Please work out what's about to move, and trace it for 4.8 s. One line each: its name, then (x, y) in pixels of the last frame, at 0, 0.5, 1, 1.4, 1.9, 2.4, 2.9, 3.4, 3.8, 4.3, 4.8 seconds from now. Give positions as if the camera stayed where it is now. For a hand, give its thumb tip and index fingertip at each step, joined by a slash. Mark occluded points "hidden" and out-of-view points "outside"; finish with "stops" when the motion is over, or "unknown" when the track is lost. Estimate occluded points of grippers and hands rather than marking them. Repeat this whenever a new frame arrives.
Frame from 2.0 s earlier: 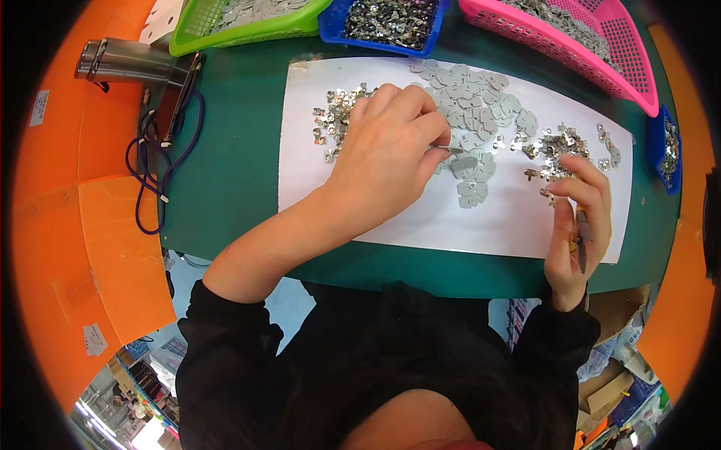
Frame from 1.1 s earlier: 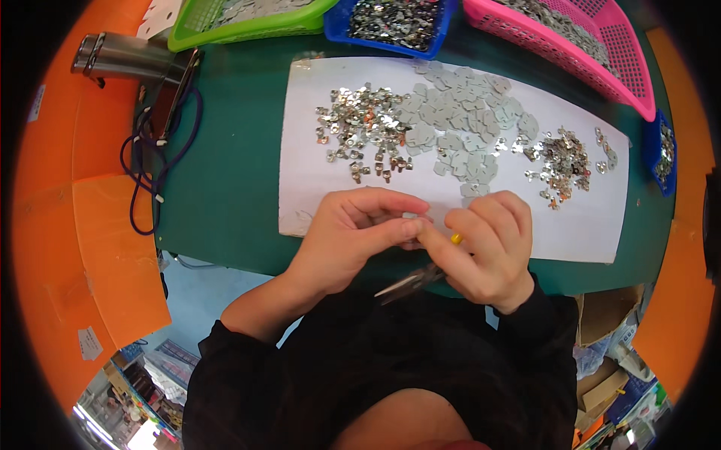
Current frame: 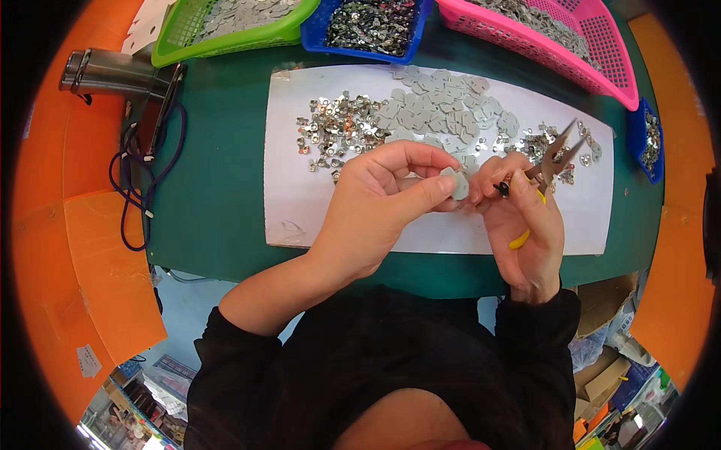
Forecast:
yellow-handled needle-nose pliers: (544, 172) (529, 179) (527, 182) (510, 202) (509, 204) (514, 216) (491, 228) (485, 225) (483, 220) (481, 225) (474, 225)
flat grey notched disc: (455, 183) (464, 195) (463, 194) (454, 189) (452, 191) (455, 210) (445, 225) (442, 214) (444, 205) (445, 215) (443, 206)
small shiny metal clip: (502, 189) (478, 195) (475, 193) (454, 186) (455, 190) (458, 209) (449, 223) (440, 215) (444, 203) (444, 217) (443, 211)
left hand: (449, 182)/(450, 158) (456, 200)/(451, 184) (456, 200)/(451, 183) (450, 200)/(448, 171) (443, 205)/(437, 177) (447, 218)/(451, 212) (427, 224)/(432, 214) (423, 217)/(429, 209) (433, 221)/(432, 210) (425, 219)/(427, 215) (427, 217)/(431, 198)
right hand: (519, 179)/(495, 179) (494, 182)/(480, 185) (483, 185)/(478, 185) (462, 192)/(470, 177) (460, 202)/(467, 189) (466, 218)/(474, 203) (477, 249)/(491, 224) (472, 241)/(483, 225) (466, 232)/(480, 227) (465, 238)/(488, 230) (449, 236)/(472, 231)

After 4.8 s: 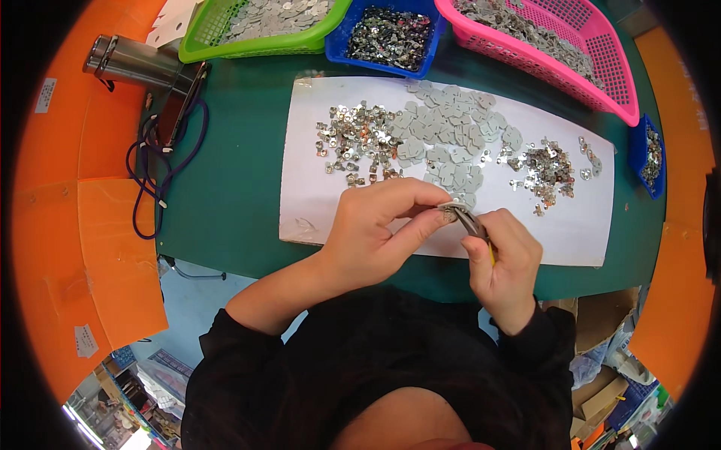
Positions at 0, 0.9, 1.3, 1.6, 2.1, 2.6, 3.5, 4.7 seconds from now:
yellow-handled needle-nose pliers: (478, 231) (484, 253) (468, 269) (460, 277) (484, 250) (492, 238) (490, 241) (448, 203)
flat grey notched disc: (449, 210) (436, 253) (427, 266) (423, 268) (431, 244) (439, 232) hidden (333, 169)
small shiny metal clip: (449, 215) (430, 257) (419, 269) (416, 271) (432, 244) hidden hidden (342, 176)
left hand: (435, 220)/(439, 202) (419, 241)/(436, 233) (412, 250)/(424, 245) (410, 249)/(422, 244) (408, 232)/(432, 228) (417, 232)/(433, 221) (411, 231)/(430, 218) (331, 175)/(343, 162)
right hand: (454, 239)/(476, 236) (469, 270)/(494, 258) (456, 285)/(484, 275) (455, 286)/(477, 291) (462, 271)/(500, 235) (479, 250)/(521, 220) (481, 251)/(528, 236) (443, 210)/(436, 189)

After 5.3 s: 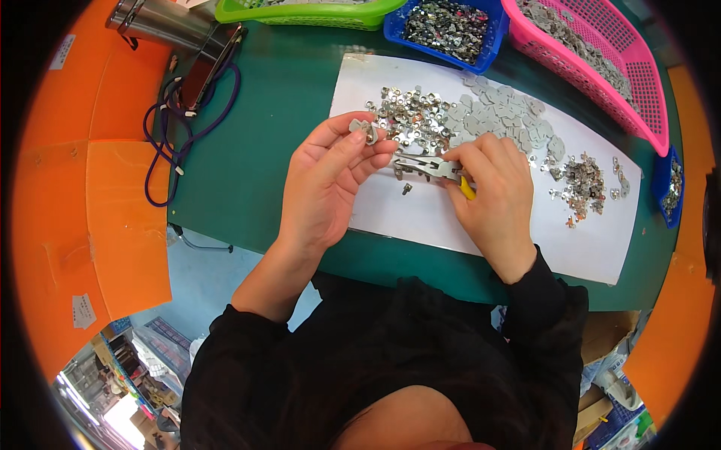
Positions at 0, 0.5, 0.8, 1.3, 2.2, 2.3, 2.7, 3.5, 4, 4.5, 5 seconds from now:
yellow-handled needle-nose pliers: (444, 169) (492, 169) (500, 182) (462, 208) (432, 273) (442, 276) (522, 248) (498, 268) (518, 250) (510, 266) (511, 268)
flat grey notched disc: (362, 129) (405, 133) (463, 183) (415, 237) (388, 190) (412, 192) (488, 215) (478, 221) (475, 214) (470, 236) (470, 230)
small shiny metal clip: (371, 137) (425, 169) (460, 193) hidden hidden hidden hidden hidden hidden hidden hidden
small shiny metal bracket: hidden hidden hidden hidden hidden hidden hidden (487, 218) (484, 219) (477, 229) (477, 238)
left hand: (355, 130)/(370, 116) (396, 134)/(402, 115) (450, 177)/(454, 151) (405, 247)/(401, 222) (378, 192)/(382, 183) (399, 192)/(403, 184) (469, 204)/(477, 211) (468, 215)/(477, 215) (467, 217)/(468, 205) (456, 239)/(463, 226) (455, 237)/(460, 213)
right hand: (451, 179)/(453, 161) (477, 172)/(483, 158) (474, 186)/(472, 174) (434, 224)/(431, 217) (439, 254)/(429, 237) (452, 254)/(443, 243) (497, 216)/(511, 207) (484, 236)/(494, 219) (491, 233)/(505, 213) (479, 234)/(493, 223) (468, 242)/(487, 233)

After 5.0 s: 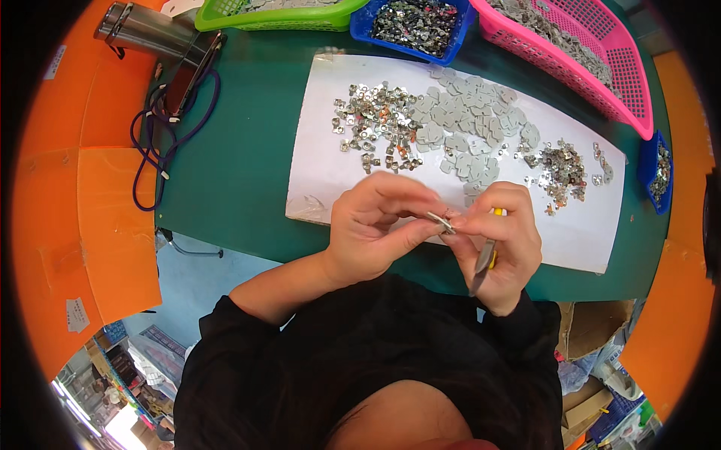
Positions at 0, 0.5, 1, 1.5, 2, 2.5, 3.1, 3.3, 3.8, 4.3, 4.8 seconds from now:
yellow-handled needle-nose pliers: (486, 258) (475, 267) (496, 247) (486, 232) (489, 234) (488, 238) (501, 214) (493, 209) (496, 214) (488, 226) (482, 219)
flat grey notched disc: (440, 220) (435, 225) (430, 229) (424, 231) (426, 234) (425, 239) (422, 188) (429, 188) (436, 193) (441, 203) (433, 190)
small shiny metal bracket: (448, 228) (445, 227) (442, 232) (437, 230) (438, 231) (436, 237) (436, 193) (441, 195) (444, 202) (452, 208) (445, 198)
left hand: (426, 227)/(428, 203) (421, 223)/(431, 198) (434, 228)/(443, 217) (426, 223)/(435, 213) (425, 217)/(437, 212) (431, 226)/(440, 216) (422, 192)/(434, 194) (430, 192)/(442, 198) (439, 192)/(449, 213) (438, 205)/(439, 204) (430, 197)/(434, 200)
right hand: (441, 233)/(458, 222) (450, 233)/(455, 223) (479, 231)/(484, 207) (484, 234)/(488, 191) (504, 241)/(492, 197) (502, 244)/(494, 204) (494, 217)/(503, 181) (492, 215)/(501, 175) (528, 208)/(519, 176) (472, 244)/(483, 232) (472, 233)/(471, 225)

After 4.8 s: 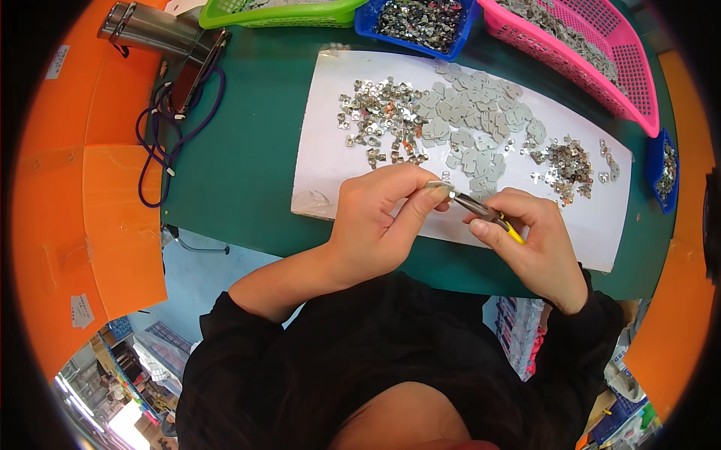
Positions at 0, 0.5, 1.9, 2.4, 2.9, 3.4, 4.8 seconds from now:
yellow-handled needle-nose pliers: (489, 214) (490, 213) (488, 205) (493, 202) (631, 209) (620, 168) (536, 178)
left hand: (436, 191)/(440, 195) (438, 189)/(439, 191) (436, 183)/(443, 191) (439, 187)/(451, 187) (409, 163)/(423, 148) (374, 126)/(387, 111) (468, 196)/(473, 174)
right hand: (479, 228)/(478, 220) (477, 227)/(474, 229) (475, 218)/(484, 214) (491, 209)/(505, 204) (628, 205)/(631, 211) (610, 162)/(608, 157) (500, 191)/(508, 190)

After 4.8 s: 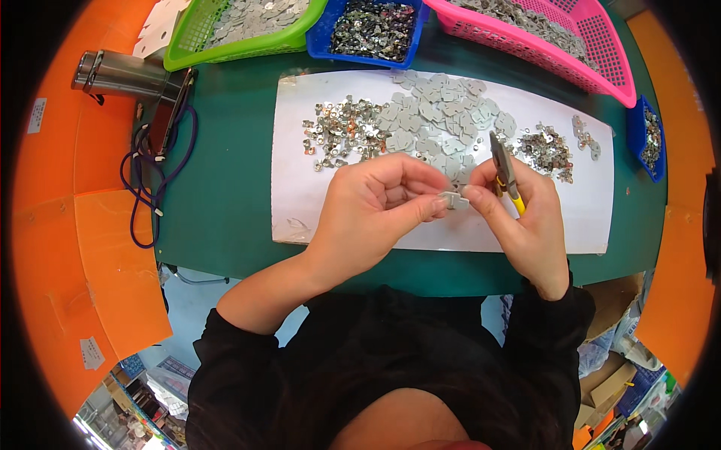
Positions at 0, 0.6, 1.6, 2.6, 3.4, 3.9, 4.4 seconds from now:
yellow-handled needle-nose pliers: (506, 174) (514, 168) (496, 186) (494, 191) (512, 192) (512, 207) (497, 218)
flat grey notched disc: (454, 200) hidden (420, 198) (444, 215) (447, 185) (443, 209) (430, 212)
small shiny metal clip: hidden (464, 150) (445, 192) (450, 202) (459, 183) (450, 204) (436, 207)
left hand: (438, 204)/(440, 181) (409, 292)/(433, 286) (422, 203)/(430, 170) (441, 228)/(448, 173) (433, 182)/(438, 171) (432, 211)/(443, 188) (413, 213)/(431, 203)
right hand: (469, 194)/(479, 191) (477, 148)/(487, 143) (456, 194)/(461, 191) (463, 204)/(472, 202) (464, 179)/(474, 176) (459, 200)/(466, 196) (483, 218)/(494, 193)

